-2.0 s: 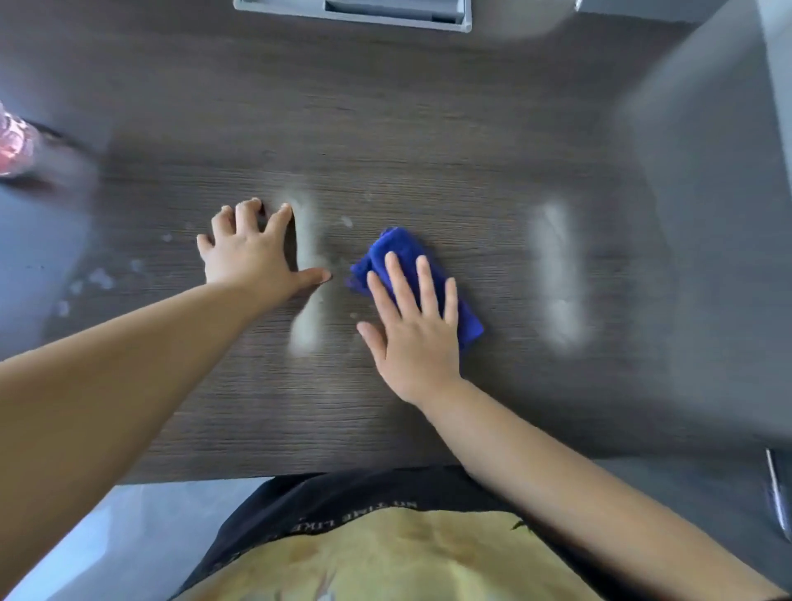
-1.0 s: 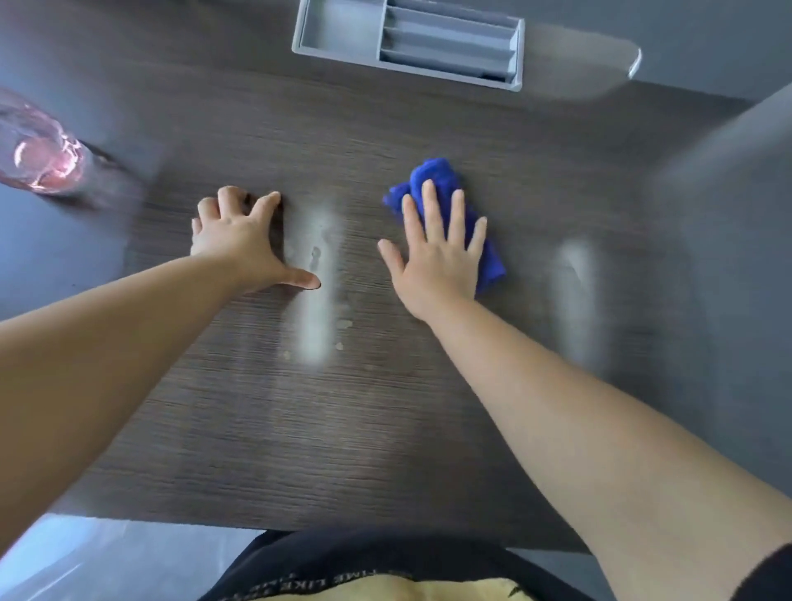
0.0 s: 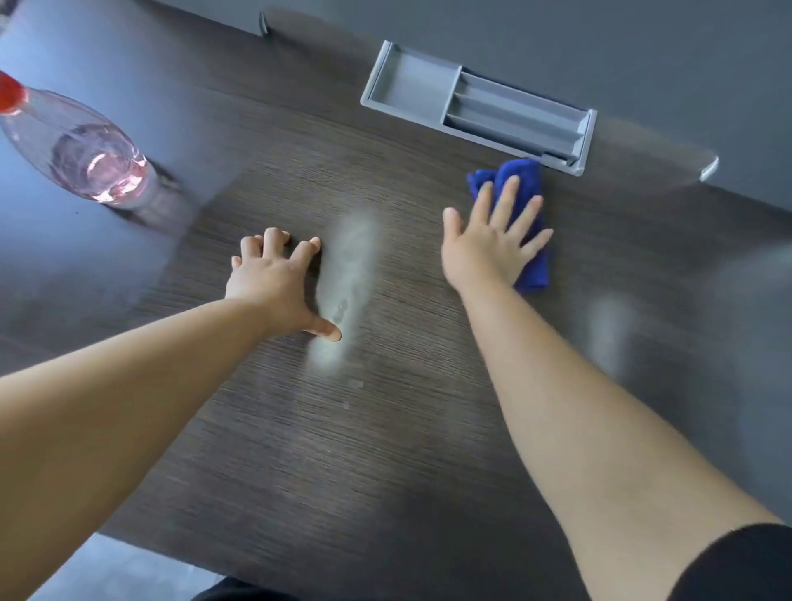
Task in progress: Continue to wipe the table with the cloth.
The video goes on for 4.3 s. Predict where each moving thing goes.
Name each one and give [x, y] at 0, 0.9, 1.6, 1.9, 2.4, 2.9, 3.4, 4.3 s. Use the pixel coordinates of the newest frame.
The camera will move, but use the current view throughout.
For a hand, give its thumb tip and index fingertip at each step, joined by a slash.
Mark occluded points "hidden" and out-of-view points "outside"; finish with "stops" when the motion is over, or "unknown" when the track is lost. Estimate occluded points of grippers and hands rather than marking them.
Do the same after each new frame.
blue cloth: [514, 219] [446, 182] [285, 187] [347, 143] [335, 152] [333, 201] [301, 207] [242, 243]
left hand: [343, 340]/[316, 239] [273, 294]/[255, 215] [234, 314]/[218, 220] [235, 314]/[217, 220] [233, 313]/[215, 223] [217, 290]/[211, 221] [124, 328]/[131, 276] [122, 343]/[128, 274]
right hand: [450, 210]/[485, 183] [387, 178]/[422, 150] [231, 220]/[250, 173] [294, 150]/[318, 121] [277, 158]/[305, 125] [271, 206]/[302, 171] [238, 218]/[268, 180] [210, 284]/[212, 246]

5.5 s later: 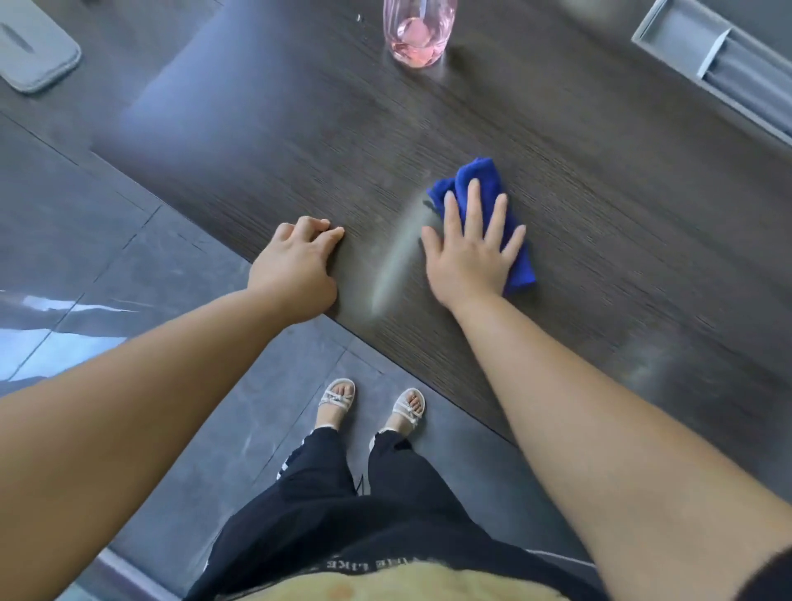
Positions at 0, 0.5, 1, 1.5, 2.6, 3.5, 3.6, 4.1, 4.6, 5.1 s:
blue cloth: [485, 223] [480, 183] [477, 236] [481, 304] [660, 440] [611, 429] [716, 464] [779, 486] [790, 503] [773, 540]
left hand: [327, 267]/[338, 216] [319, 266]/[335, 216] [319, 271]/[334, 220] [314, 283]/[330, 232] [433, 374]/[458, 333] [527, 425]/[558, 372] [540, 437]/[569, 385] [579, 458]/[592, 411] [641, 511]/[654, 431] [634, 511]/[648, 428]
right hand: [425, 226]/[451, 191] [432, 186]/[450, 153] [429, 239]/[451, 208] [435, 308]/[458, 275] [628, 413]/[656, 391] [565, 451]/[571, 410] [662, 462]/[673, 425] [725, 471]/[740, 442] [738, 489]/[750, 460] [713, 521]/[718, 489]

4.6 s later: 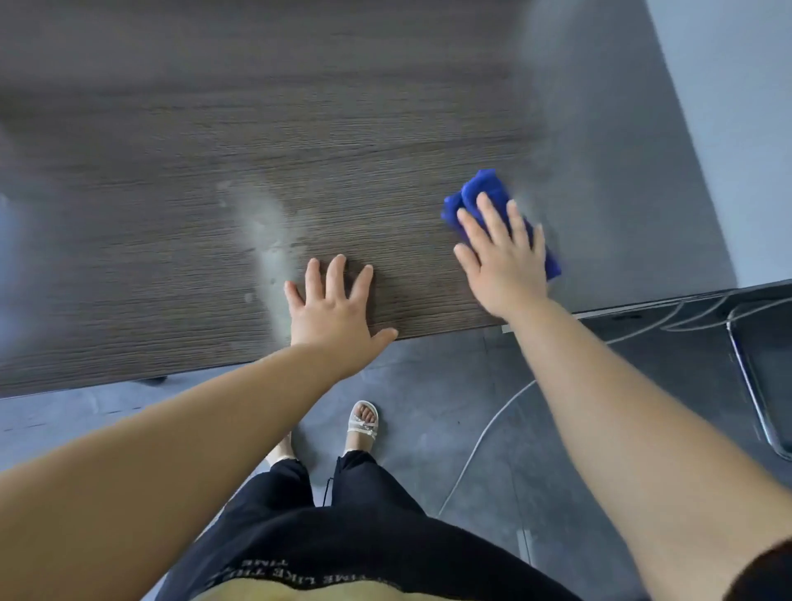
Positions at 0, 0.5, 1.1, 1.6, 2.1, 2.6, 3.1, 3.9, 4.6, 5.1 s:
blue cloth: [497, 226] [504, 261] [477, 278] [273, 325] [206, 304] [111, 302] [96, 323] outside [170, 331] [317, 312]
left hand: [397, 323]/[366, 257] [398, 327]/[366, 258] [363, 298]/[348, 258] [89, 360]/[63, 320] outside outside outside outside [66, 390]/[58, 333] [201, 355]/[198, 299]
right hand: [459, 246]/[464, 218] [455, 284]/[462, 257] [440, 303]/[445, 276] [209, 374]/[232, 310] [145, 334]/[173, 278] [83, 342]/[92, 288] [81, 372]/[94, 326] outside [187, 362]/[152, 322] [341, 348]/[304, 303]

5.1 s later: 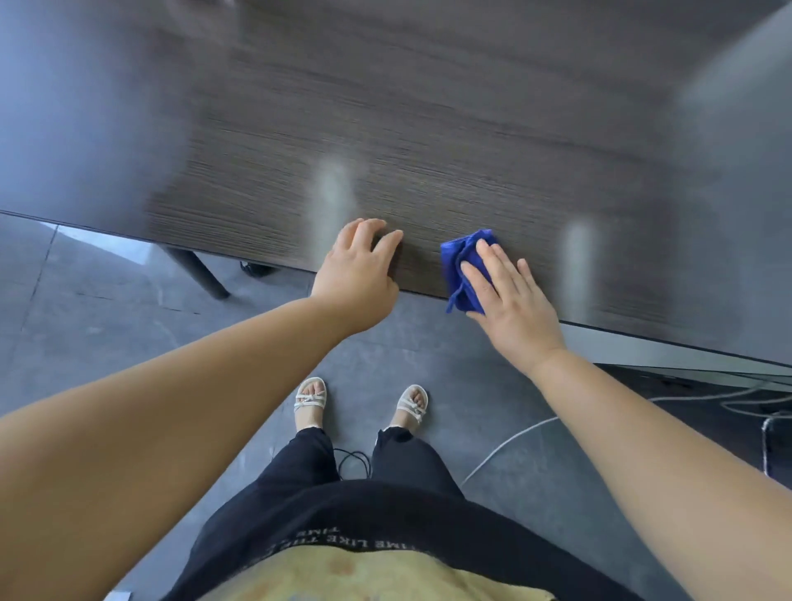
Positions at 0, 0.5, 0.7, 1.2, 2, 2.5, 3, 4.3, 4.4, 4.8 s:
blue cloth: [474, 271] [428, 259] [495, 278] [543, 283] [568, 289] [581, 292] [374, 250] [250, 192] [309, 151] [249, 134]
left hand: [385, 272]/[394, 223] [413, 261]/[414, 221] [461, 279]/[459, 240] [543, 278]/[534, 247] [571, 277]/[572, 249] [416, 251]/[405, 215] [204, 239]/[192, 203] [157, 154]/[157, 140] [167, 136]/[166, 129] [172, 97]/[156, 80]
right hand: [476, 311]/[472, 259] [416, 304]/[416, 248] [495, 316]/[492, 266] [530, 323]/[543, 274] [559, 334]/[569, 281] [570, 333]/[583, 280] [379, 296]/[372, 241] [239, 209]/[237, 166] [299, 165]/[298, 126] [244, 164]/[240, 130]

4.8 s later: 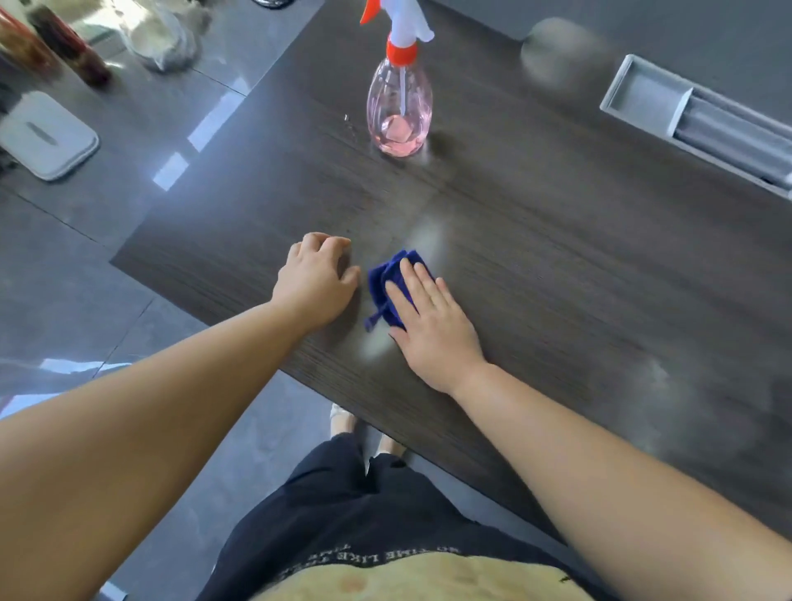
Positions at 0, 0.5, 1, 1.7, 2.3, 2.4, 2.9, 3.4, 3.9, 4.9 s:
blue cloth: [403, 295] [445, 254] [448, 212] [413, 113] [457, 80] [420, 74] [392, 61] [434, 185] [438, 230] [382, 294]
pink spray bottle: [400, 79] [405, 88] [375, 100] [291, 143] [303, 134] [309, 131] [314, 121] [397, 97] [440, 69] [433, 101]
left hand: [355, 262]/[345, 235] [432, 130]/[374, 83] [397, 110]/[362, 67] [310, 150]/[268, 99] [322, 140]/[284, 87] [329, 139]/[290, 81] [334, 133]/[300, 61] [413, 121]/[384, 62] [457, 108]/[415, 55] [270, 309]/[272, 285]
right hand: [391, 325]/[396, 285] [433, 270]/[440, 241] [437, 225]/[441, 203] [406, 117]/[409, 90] [441, 80]/[454, 56] [402, 74]/[415, 46] [378, 66]/[382, 38] [423, 205]/[426, 182] [435, 250]/[431, 224] [395, 316]/[376, 296]

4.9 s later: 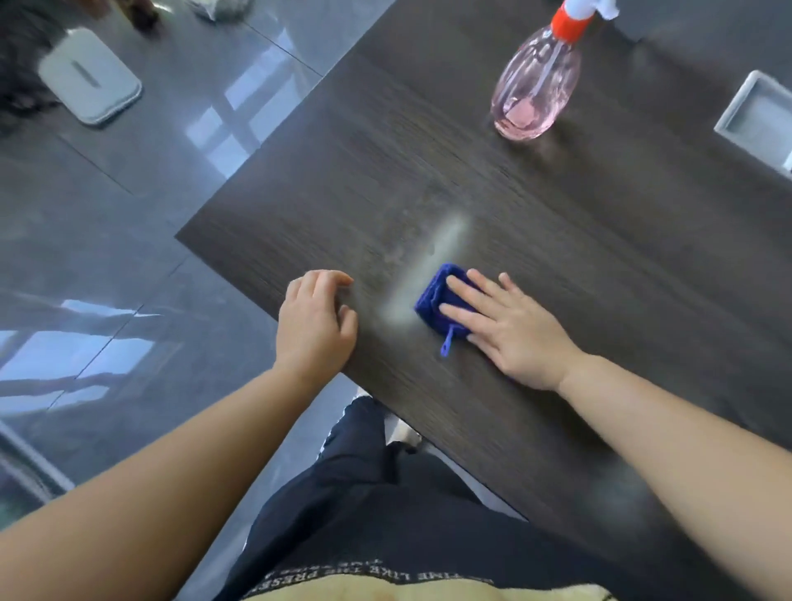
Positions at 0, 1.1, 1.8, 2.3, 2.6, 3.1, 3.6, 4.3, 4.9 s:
blue cloth: [453, 305] [339, 206] [469, 328] [527, 444] [703, 585] outside [714, 556] [669, 407] outside
left hand: [339, 307]/[342, 282] [273, 291]/[287, 276] [332, 347]/[355, 328] [460, 440]/[475, 414] [555, 517]/[568, 495] outside/[691, 578] [653, 537]/[660, 509] [566, 369]/[570, 341] [652, 374]/[652, 350]
right hand: [466, 331]/[445, 305] [350, 226]/[330, 197] [439, 342]/[457, 311] [506, 472]/[516, 432] [686, 592]/[701, 554] outside/[724, 587] [670, 567]/[704, 535] [668, 436]/[662, 398] outside

